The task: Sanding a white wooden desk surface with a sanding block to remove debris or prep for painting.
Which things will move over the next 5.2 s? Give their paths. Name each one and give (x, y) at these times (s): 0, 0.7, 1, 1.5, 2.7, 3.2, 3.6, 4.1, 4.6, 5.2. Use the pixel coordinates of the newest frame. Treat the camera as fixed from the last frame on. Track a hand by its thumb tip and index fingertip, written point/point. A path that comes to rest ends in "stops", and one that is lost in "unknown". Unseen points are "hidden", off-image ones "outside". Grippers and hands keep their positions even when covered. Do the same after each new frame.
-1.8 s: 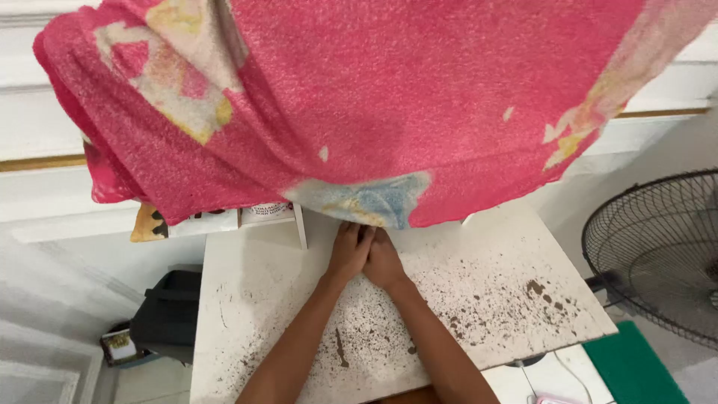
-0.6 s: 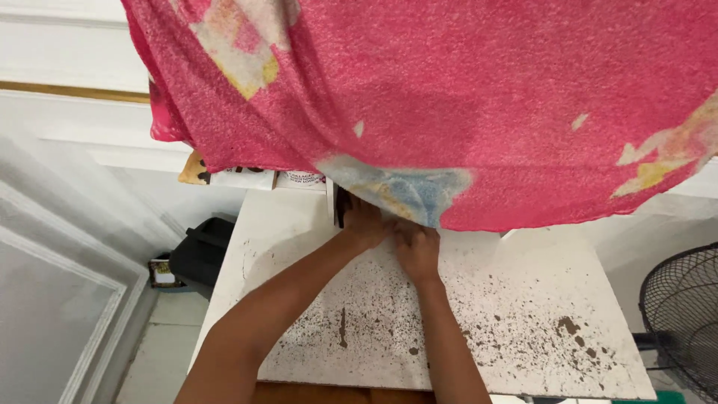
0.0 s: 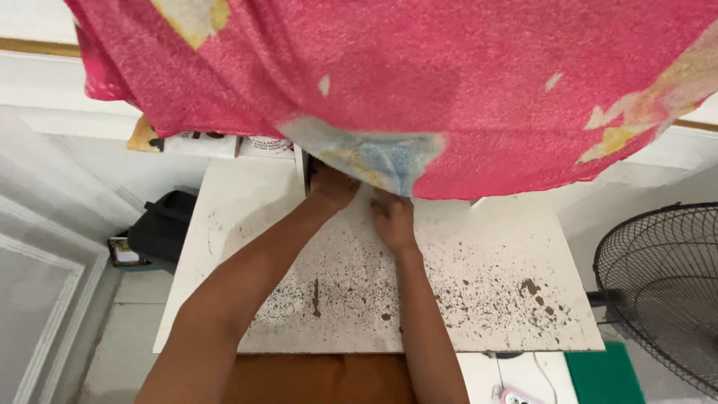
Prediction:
dark maroon sanding pad: (315, 171) (324, 217) (319, 182) (318, 177) (318, 186) (313, 180) (318, 196) (320, 259) (323, 217) (317, 188)
left hand: (358, 179)/(348, 157) (358, 252)/(337, 212) (371, 202)/(337, 166) (366, 193)/(347, 162) (365, 215)/(341, 171) (367, 192)/(350, 169) (357, 226)/(329, 187) (343, 302)/(333, 257) (357, 249)/(331, 203) (359, 204)/(341, 177)
right hand: (376, 204)/(377, 192) (367, 212)/(372, 196) (373, 210)/(371, 200) (370, 211)/(374, 195) (367, 216)/(371, 202) (365, 209)/(374, 193) (368, 208)/(376, 192) (367, 218)/(377, 197) (368, 219)/(376, 203) (368, 219)/(376, 208)

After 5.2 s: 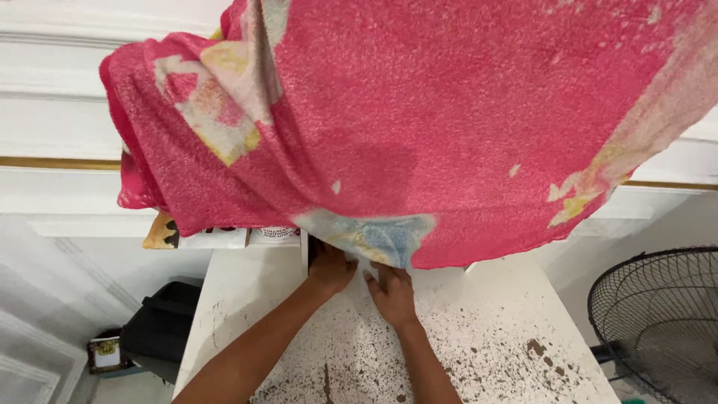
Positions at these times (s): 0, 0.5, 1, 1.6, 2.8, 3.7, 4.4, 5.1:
dark maroon sanding pad: (317, 249) (316, 259) (326, 294) (317, 251) (321, 250) (318, 282) (314, 278) (318, 249)
left hand: (357, 262)/(339, 237) (349, 271)/(333, 254) (368, 322)/(348, 292) (365, 262)/(345, 237) (369, 275)/(342, 244) (362, 298)/(337, 270) (363, 296)/(338, 272) (366, 269)/(344, 234)

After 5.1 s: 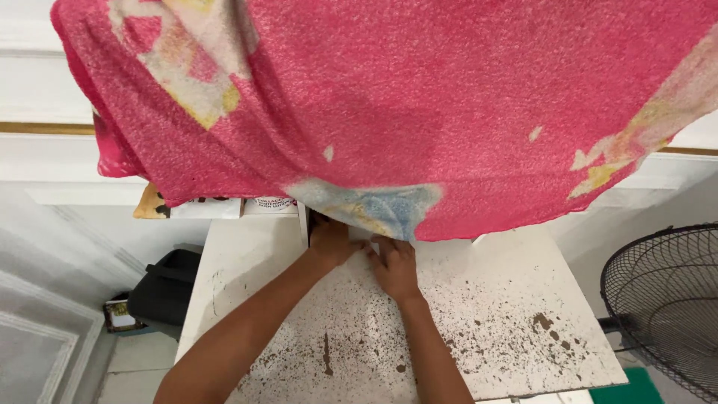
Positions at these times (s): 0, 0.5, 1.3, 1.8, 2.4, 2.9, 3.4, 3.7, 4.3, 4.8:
dark maroon sanding pad: (317, 224) (317, 221) (358, 262) (353, 256) (403, 248) (361, 309) (388, 251) (385, 243) (402, 318) (422, 282)
small translucent white wad: (376, 248) (375, 244) hidden hidden (345, 261) stops
left hand: (367, 246)/(345, 209) (371, 243)/(343, 208) (378, 294)/(372, 258) (354, 276)/(349, 250) (352, 271)/(351, 253) (352, 262)/(351, 256) (355, 267)/(351, 259) stops
right hand: (370, 252)/(374, 240) (372, 248)/(374, 235) (375, 250)/(375, 239) (362, 260)/(369, 239) (384, 247)/(394, 234) (322, 337)/(348, 296) (358, 266)/(377, 236) (358, 248)/(381, 227) (366, 334)/(388, 299) (386, 292)/(409, 263)

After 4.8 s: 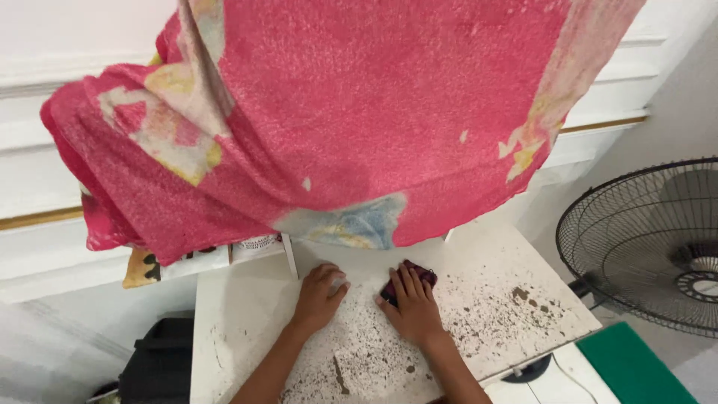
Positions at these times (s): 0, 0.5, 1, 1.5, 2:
dark maroon sanding pad: (409, 283) (406, 303) (401, 263) (400, 286) (394, 294)
small translucent white wad: (335, 282) (337, 280) (335, 271) (335, 266) (334, 272)
left hand: (347, 288)/(341, 279) (347, 284)/(341, 276) (344, 274)/(341, 267) (342, 270)/(340, 262) (344, 276)/(339, 268)
right hand: (380, 301)/(395, 269) (376, 323)/(389, 288) (372, 278)/(388, 249) (372, 306)/(385, 273) (374, 310)/(383, 281)

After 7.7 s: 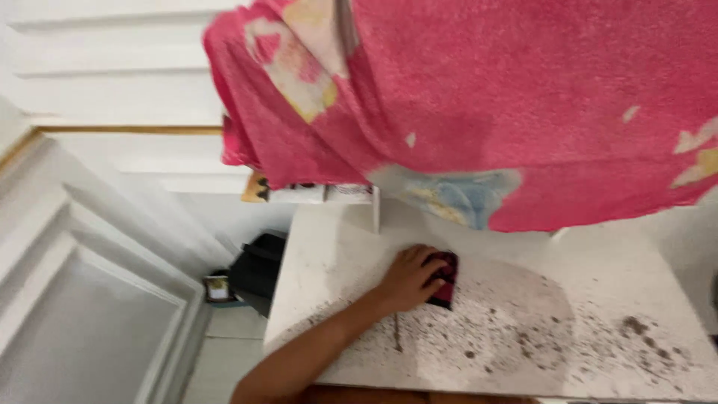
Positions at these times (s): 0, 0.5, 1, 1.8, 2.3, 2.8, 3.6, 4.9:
dark maroon sanding pad: (439, 277) (441, 267) (449, 269) (425, 241) (429, 238) (446, 270) (434, 247) (454, 285)
left hand: (442, 286)/(444, 268) (442, 274)/(444, 254) (450, 275)/(452, 253) (426, 250)/(419, 223) (442, 264)/(444, 240) (439, 266)/(442, 254) (437, 267)/(439, 243) (450, 299)/(451, 289)

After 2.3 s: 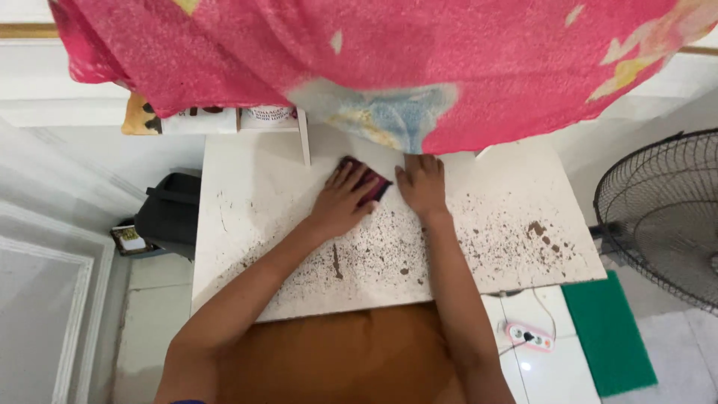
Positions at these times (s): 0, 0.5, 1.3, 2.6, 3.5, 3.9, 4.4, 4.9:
dark maroon sanding pad: (361, 182) (379, 213) (367, 191) (387, 228) (279, 191) (277, 160) (281, 165) (267, 161)
left hand: (375, 208)/(377, 183) (372, 210)/(375, 197) (370, 211)/(371, 187) (384, 242)/(385, 232) (316, 221)/(296, 183) (325, 190)/(300, 151) (331, 186)/(299, 147) (310, 175)/(281, 144)
right hand: (399, 171)/(409, 158) (398, 179)/(406, 157) stops

